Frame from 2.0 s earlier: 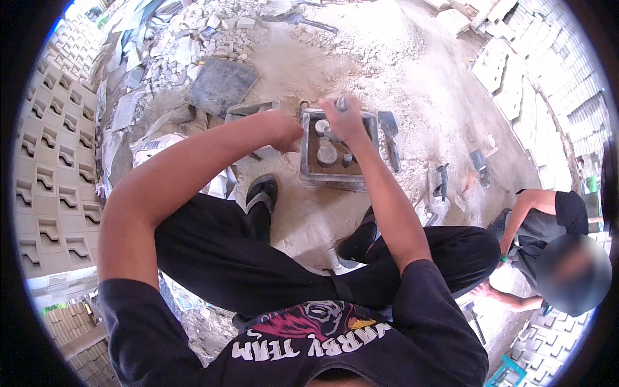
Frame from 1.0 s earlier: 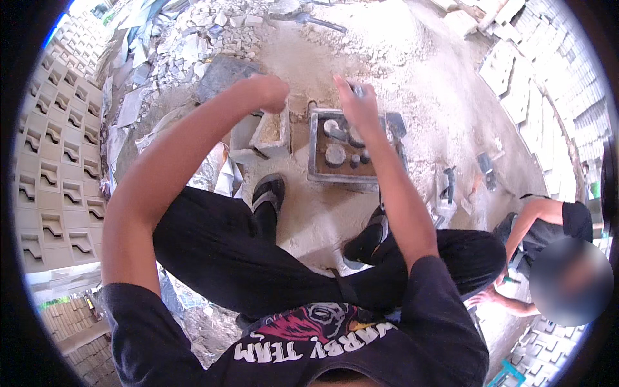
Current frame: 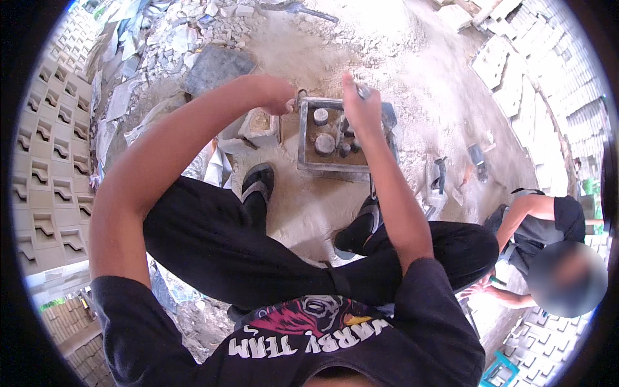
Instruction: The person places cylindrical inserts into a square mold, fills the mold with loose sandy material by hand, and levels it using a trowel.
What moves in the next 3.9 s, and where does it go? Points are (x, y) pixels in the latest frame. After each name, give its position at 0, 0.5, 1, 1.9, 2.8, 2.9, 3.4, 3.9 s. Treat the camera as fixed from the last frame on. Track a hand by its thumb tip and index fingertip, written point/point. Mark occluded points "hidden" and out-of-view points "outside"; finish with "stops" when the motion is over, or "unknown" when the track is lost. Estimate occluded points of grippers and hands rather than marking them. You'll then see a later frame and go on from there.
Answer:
metal T-shaped tamping rod: (354, 109) (352, 104) (361, 105) (353, 87) (362, 85) (363, 84) (340, 76) (338, 80)
left hand: (286, 111)/(287, 101) (300, 117)/(301, 108) (285, 124)/(288, 115) (301, 120)/(303, 111) (284, 144)/(282, 134) (292, 143)/(288, 135) stops
right hand: (345, 79)/(344, 102) (337, 78)/(339, 94) (344, 84)/(350, 101) (343, 65)/(343, 76) (361, 60)/(364, 74) (356, 68)/(360, 85) (324, 69)/(329, 81) (323, 70)/(325, 80)

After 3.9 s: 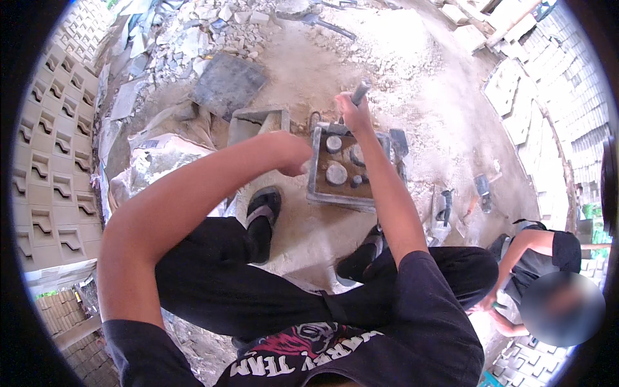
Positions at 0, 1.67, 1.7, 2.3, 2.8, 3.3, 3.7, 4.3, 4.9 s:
metal T-shaped tamping rod: (351, 106) (359, 124) (356, 124) (346, 130) (348, 140) (367, 145) (380, 147) stops
left hand: (300, 170)/(295, 159) (305, 164)/(302, 155) (303, 164)/(300, 155) (303, 152)/(302, 142) (283, 128)/(284, 123) (295, 135)/(296, 127) (311, 138)/(311, 130) (311, 135)/(311, 128) (321, 143)/(319, 132)
right hand: (336, 95)/(337, 106) (347, 110)/(349, 115) (345, 108)/(346, 112) (328, 120)/(330, 129) (331, 127)/(337, 140) (360, 125)/(361, 135) (374, 128)/(383, 143) (372, 113)/(374, 134) (384, 110)/(378, 135)

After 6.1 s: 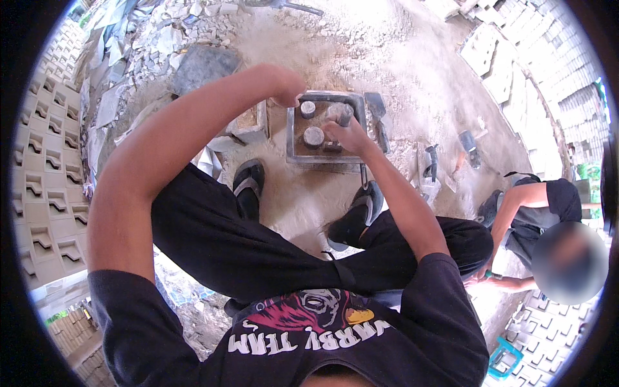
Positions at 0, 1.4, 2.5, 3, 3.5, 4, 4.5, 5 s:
metal T-shaped tamping rod: (339, 130) (363, 120) (337, 88) (320, 103) (307, 82) (308, 94) (305, 110) (303, 118)
left hand: (292, 105)/(290, 100) (296, 101)/(290, 94) (268, 110)/(264, 105) (277, 109)/(276, 103) (261, 112)/(259, 107) (258, 107)/(258, 102) (248, 94)/(246, 89) (259, 95)/(255, 90)
right hand: (327, 122)/(329, 123) (361, 97)/(354, 108) (335, 67)/(333, 80) (304, 89)/(308, 97) (299, 56)/(299, 77) (296, 72)/(298, 86) (292, 89)/(295, 109) (291, 93)/(295, 112)

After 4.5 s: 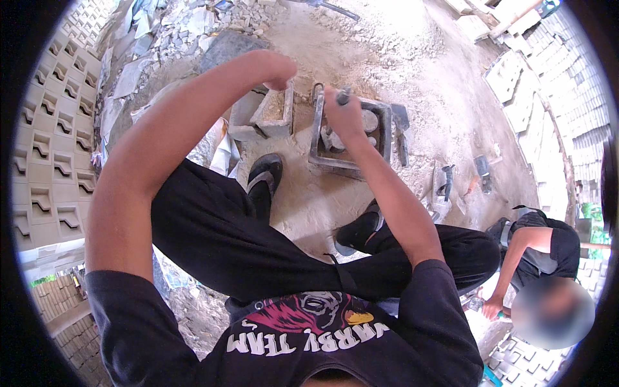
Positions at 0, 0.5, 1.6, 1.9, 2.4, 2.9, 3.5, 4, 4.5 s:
metal T-shaped tamping rod: (338, 112) (335, 120) (351, 133) (370, 138) (376, 137) (371, 122) (381, 117) (405, 117) (406, 119)
left hand: (282, 86)/(280, 81) (292, 89)/(289, 83) (314, 91)/(315, 84) (316, 96)/(314, 89) (321, 97)/(314, 92) (323, 101)/(322, 94) (311, 105)/(307, 97) (312, 110)/(308, 102) (321, 112)/(318, 105)
right hand: (327, 89)/(327, 109) (328, 93)/(328, 113) (335, 116)/(339, 129) (361, 118)/(362, 127) (373, 106)/(377, 127) (379, 83)/(374, 107) (376, 85)/(383, 108) (409, 86)/(418, 103) (421, 84)/(417, 94)

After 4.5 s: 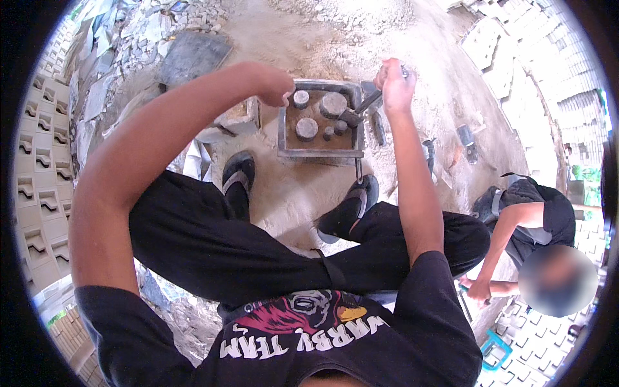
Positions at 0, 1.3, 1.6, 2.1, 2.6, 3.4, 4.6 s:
metal T-shaped tamping rod: (373, 98) (346, 84) (346, 73) (328, 83) (340, 82) (334, 67) (374, 74)
left hand: (282, 104)/(279, 96) (286, 106)/(283, 99) (268, 105)/(266, 98) (262, 102)/(259, 95) (251, 107)/(249, 101) (258, 112)/(261, 105) (280, 91)/(276, 87)
right hand: (386, 58)/(382, 69) (336, 67)/(339, 80) (341, 42)/(338, 64) (321, 54)/(323, 77) (337, 45)/(334, 69) (324, 46)/(336, 59) (377, 58)/(377, 74)

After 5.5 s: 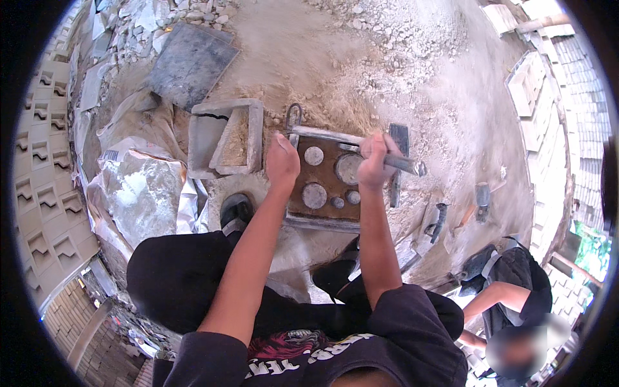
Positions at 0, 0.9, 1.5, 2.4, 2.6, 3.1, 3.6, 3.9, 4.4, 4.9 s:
metal T-shaped tamping rod: (382, 158) (376, 150) (347, 146) (349, 141) (355, 147) (369, 155) (387, 164) (387, 164) (406, 174) (414, 170)
left hand: (281, 133)/(279, 134) (282, 139)/(285, 141) (285, 137)/(289, 143) (287, 139)/(289, 144) (288, 137)/(289, 141) (285, 138)/(287, 142) stops
right hand: (378, 131)/(371, 153) (373, 114)/(364, 140) (346, 115)/(333, 136) (352, 118)/(340, 135) (364, 118)/(353, 140) (397, 139)/(381, 151) (411, 146)/(395, 168) (404, 140)/(389, 164) (434, 155)/(415, 175) (450, 158)/(432, 178)

